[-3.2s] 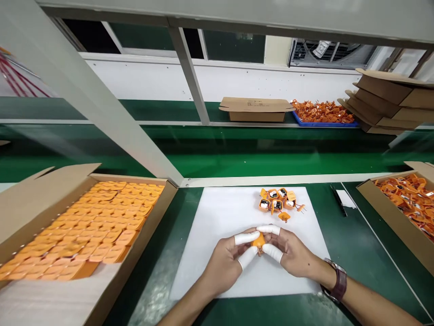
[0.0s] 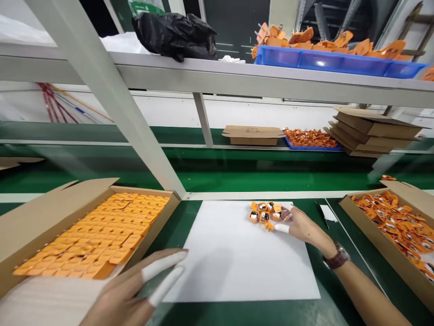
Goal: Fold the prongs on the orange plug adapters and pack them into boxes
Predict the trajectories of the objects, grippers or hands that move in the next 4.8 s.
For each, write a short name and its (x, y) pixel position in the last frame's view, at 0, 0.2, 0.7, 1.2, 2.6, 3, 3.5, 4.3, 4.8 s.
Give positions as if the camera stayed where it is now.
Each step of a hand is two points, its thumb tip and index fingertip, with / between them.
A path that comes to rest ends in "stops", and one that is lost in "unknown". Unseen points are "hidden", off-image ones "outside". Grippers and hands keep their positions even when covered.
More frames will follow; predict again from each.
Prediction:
orange plug adapter: (277, 216) (280, 217) (256, 245) (242, 246) (247, 240) (248, 244) (247, 245) (249, 242) (238, 237)
right hand: (278, 223)/(280, 218) (285, 222)/(282, 219) (265, 254)/(246, 240) (253, 253)/(243, 246) (252, 249)/(246, 235) (251, 246)/(247, 232) (249, 246)/(247, 238) (251, 245)/(246, 233) (252, 240)/(246, 230)

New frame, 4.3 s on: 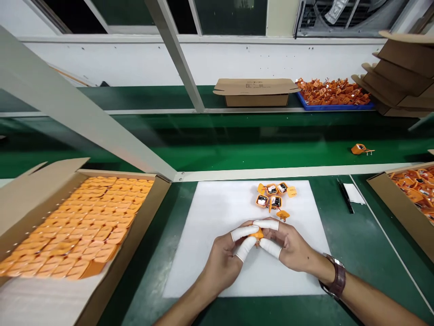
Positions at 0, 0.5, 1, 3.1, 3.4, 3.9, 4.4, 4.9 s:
orange plug adapter: (257, 235) (242, 230) (40, 268) hidden hidden hidden hidden hidden
orange plug adapter: (358, 149) (358, 149) hidden (296, 163) (254, 284) (244, 285) (245, 260) (246, 257)
left hand: (256, 242)/(260, 230) (255, 241)/(250, 214) (63, 282)/(40, 255) (259, 239)/(263, 228) (263, 254)/(267, 228) (262, 257)/(257, 241) (258, 243)/(256, 230) (255, 245)/(262, 223)
right hand: (260, 245)/(252, 227) (261, 237)/(253, 221) (262, 242)/(255, 226) (292, 169)/(289, 158) (267, 258)/(245, 251) (264, 267)/(255, 257) (268, 252)/(260, 246) (265, 251)/(255, 245)

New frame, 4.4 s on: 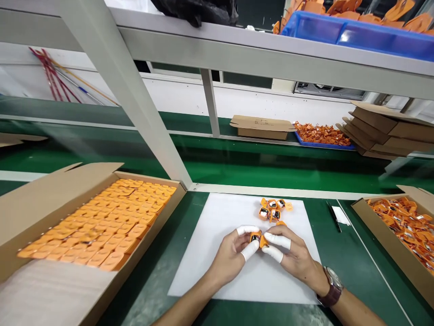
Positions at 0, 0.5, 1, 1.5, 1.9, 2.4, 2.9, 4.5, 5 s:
orange plug adapter: (257, 239) (257, 237) (258, 236) (265, 232) (268, 226) (266, 226) (237, 226) hidden hidden
left hand: (261, 243)/(259, 234) (259, 245)/(264, 228) (259, 243)/(263, 231) (261, 249)/(269, 236) (263, 244)/(267, 237) (262, 250)/(263, 228) (242, 233)/(241, 214) unknown
right hand: (268, 252)/(265, 239) (266, 251)/(261, 238) (264, 247)/(261, 229) (263, 249)/(257, 234) (265, 249)/(258, 230) (266, 242)/(259, 229) (269, 244)/(260, 235) (276, 257)/(257, 246) (285, 213)/(280, 196)

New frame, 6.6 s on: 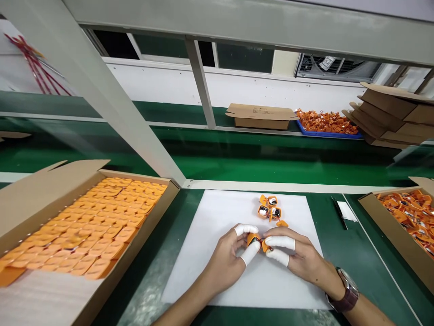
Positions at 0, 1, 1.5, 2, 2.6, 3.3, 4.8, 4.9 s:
orange plug adapter: (254, 241) (266, 246) (257, 254) (255, 250) (255, 247) (237, 243) hidden hidden
left hand: (258, 243)/(259, 235) (267, 250)/(271, 235) (255, 263)/(259, 247) (255, 264)/(257, 247) (255, 252)/(259, 239) (245, 253)/(243, 231) unknown
right hand: (272, 255)/(264, 245) (271, 252)/(266, 241) (260, 259)/(255, 243) (257, 254)/(252, 244) (263, 250)/(254, 238) (265, 249)/(255, 240) (267, 268)/(253, 253) (270, 267)/(254, 255)

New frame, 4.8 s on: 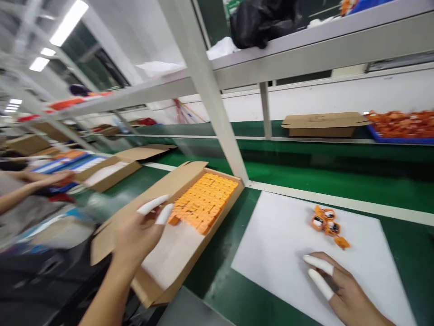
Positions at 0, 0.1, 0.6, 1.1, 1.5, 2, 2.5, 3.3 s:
orange plug adapter: (329, 215) (329, 215) (330, 216) (346, 219) (316, 242) (312, 247) (312, 250) (314, 253)
right hand: (323, 284)/(307, 260) (327, 281)/(310, 261) (341, 224)/(326, 209) (355, 235)/(347, 212) (330, 256)/(326, 235) (323, 261)/(322, 251) (326, 264)/(322, 247) (322, 258)/(315, 242)

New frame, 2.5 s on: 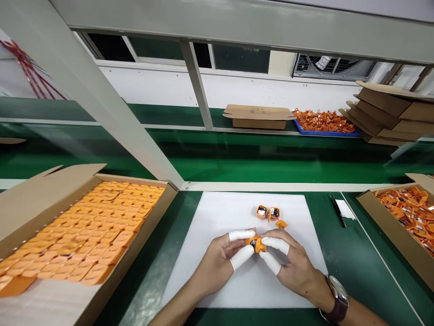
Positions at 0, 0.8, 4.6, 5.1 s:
orange plug adapter: (274, 214) (274, 214) (276, 213) (260, 253)
right hand: (267, 253)/(260, 241) (262, 250)/(256, 236) (279, 219)/(274, 207) (269, 270)/(254, 254)

